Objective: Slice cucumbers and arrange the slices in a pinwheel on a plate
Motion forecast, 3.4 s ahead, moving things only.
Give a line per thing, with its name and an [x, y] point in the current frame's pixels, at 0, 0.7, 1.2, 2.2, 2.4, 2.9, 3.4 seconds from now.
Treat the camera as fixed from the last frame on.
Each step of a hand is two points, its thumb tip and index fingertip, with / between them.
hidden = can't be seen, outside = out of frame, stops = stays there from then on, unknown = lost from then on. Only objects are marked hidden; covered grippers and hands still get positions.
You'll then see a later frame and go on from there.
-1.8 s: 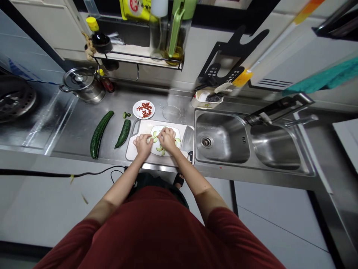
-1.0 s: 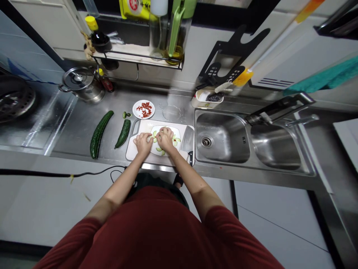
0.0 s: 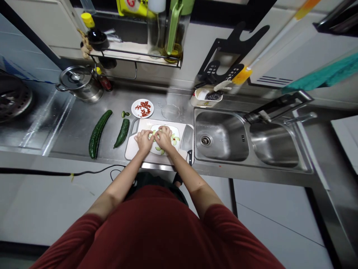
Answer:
left hand: [153, 136]/[152, 133] [153, 136]/[152, 134] [151, 135]/[150, 132] [149, 145]/[147, 141] [151, 147]/[149, 142] stops
right hand: [155, 136]/[156, 136] [156, 135]/[156, 135] [162, 133]/[162, 132] [176, 151]/[178, 148] [174, 152]/[177, 149] [177, 150]/[180, 148] [180, 151]/[181, 148]

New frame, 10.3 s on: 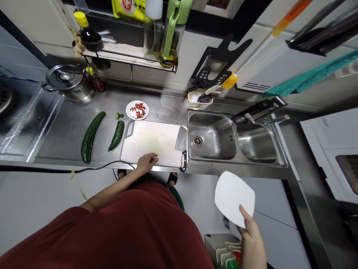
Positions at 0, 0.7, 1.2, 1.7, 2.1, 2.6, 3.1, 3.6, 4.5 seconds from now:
empty white square plate: [235, 199] [183, 137] [170, 122] [165, 114] stops
left hand: [157, 159]/[157, 156] [169, 144]/[167, 141] [158, 130]/[157, 127] [155, 122]/[155, 121] [154, 121]/[155, 121] [153, 120]/[153, 118] [153, 120]/[151, 115] [153, 122]/[150, 118] [124, 132]/[116, 127]
right hand: [237, 206]/[237, 203] [189, 141]/[190, 139] [177, 129]/[179, 125] [172, 121]/[176, 118] [172, 120]/[177, 118] [171, 120]/[177, 118] [172, 119]/[177, 119] [177, 121]/[181, 118] [182, 152]/[187, 147]

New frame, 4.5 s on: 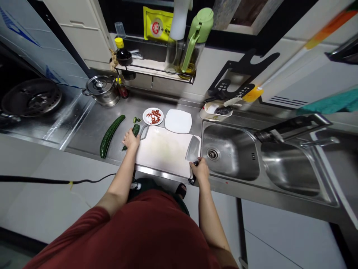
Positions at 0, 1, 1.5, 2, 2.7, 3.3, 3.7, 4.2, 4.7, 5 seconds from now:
short cut cucumber: [132, 137] [154, 146] stops
kitchen knife with black handle: [192, 155] [192, 155] [177, 152] [173, 148] [172, 150] stops
left hand: [139, 135]/[132, 129] [158, 152]/[161, 143] [163, 150]/[164, 143] [165, 149]/[167, 145] stops
right hand: [192, 162]/[199, 158] [190, 160]/[191, 160] [179, 159]/[180, 158] [176, 157]/[176, 157] [177, 160]/[176, 159] stops

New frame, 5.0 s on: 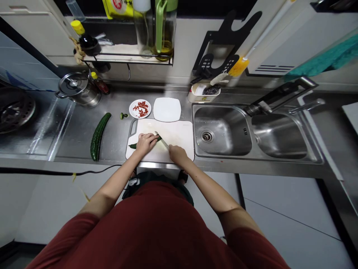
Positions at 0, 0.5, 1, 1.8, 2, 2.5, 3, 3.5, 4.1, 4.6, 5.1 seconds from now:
right hand: [171, 150]/[170, 150] [172, 151]/[171, 150] [170, 148]/[169, 148] [169, 148]/[168, 147] [167, 146]/[166, 145] [172, 153]/[171, 152] [168, 147]/[167, 147] [172, 154]/[171, 152] [173, 155]/[171, 153] [171, 151]/[169, 150] [174, 158]/[174, 157]

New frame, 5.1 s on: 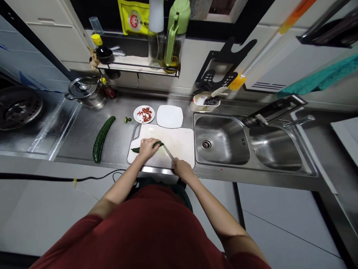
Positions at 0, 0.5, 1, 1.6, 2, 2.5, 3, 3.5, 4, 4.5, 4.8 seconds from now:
kitchen knife with black handle: [168, 153] [172, 150] [173, 147] [174, 146] [176, 148] [177, 148] [175, 146] [168, 147] [167, 148] [169, 151] [170, 152]
round cucumber slice: hidden hidden [162, 139] [153, 132] [146, 128] stops
left hand: [159, 145]/[160, 142] [159, 142]/[160, 140] [162, 140]/[160, 133] [152, 133]/[152, 131] [144, 129]/[144, 127] [143, 128]/[144, 129] [155, 139]/[155, 138] [159, 144]/[160, 142] stops
right hand: [175, 164]/[175, 163] [179, 158]/[179, 158] [182, 153]/[182, 145] [183, 154]/[183, 146] [185, 155]/[185, 148] [185, 156]/[185, 149] [178, 153]/[179, 153] [174, 155]/[174, 153] [174, 156]/[173, 154] [176, 160]/[175, 160] [177, 160]/[176, 160]

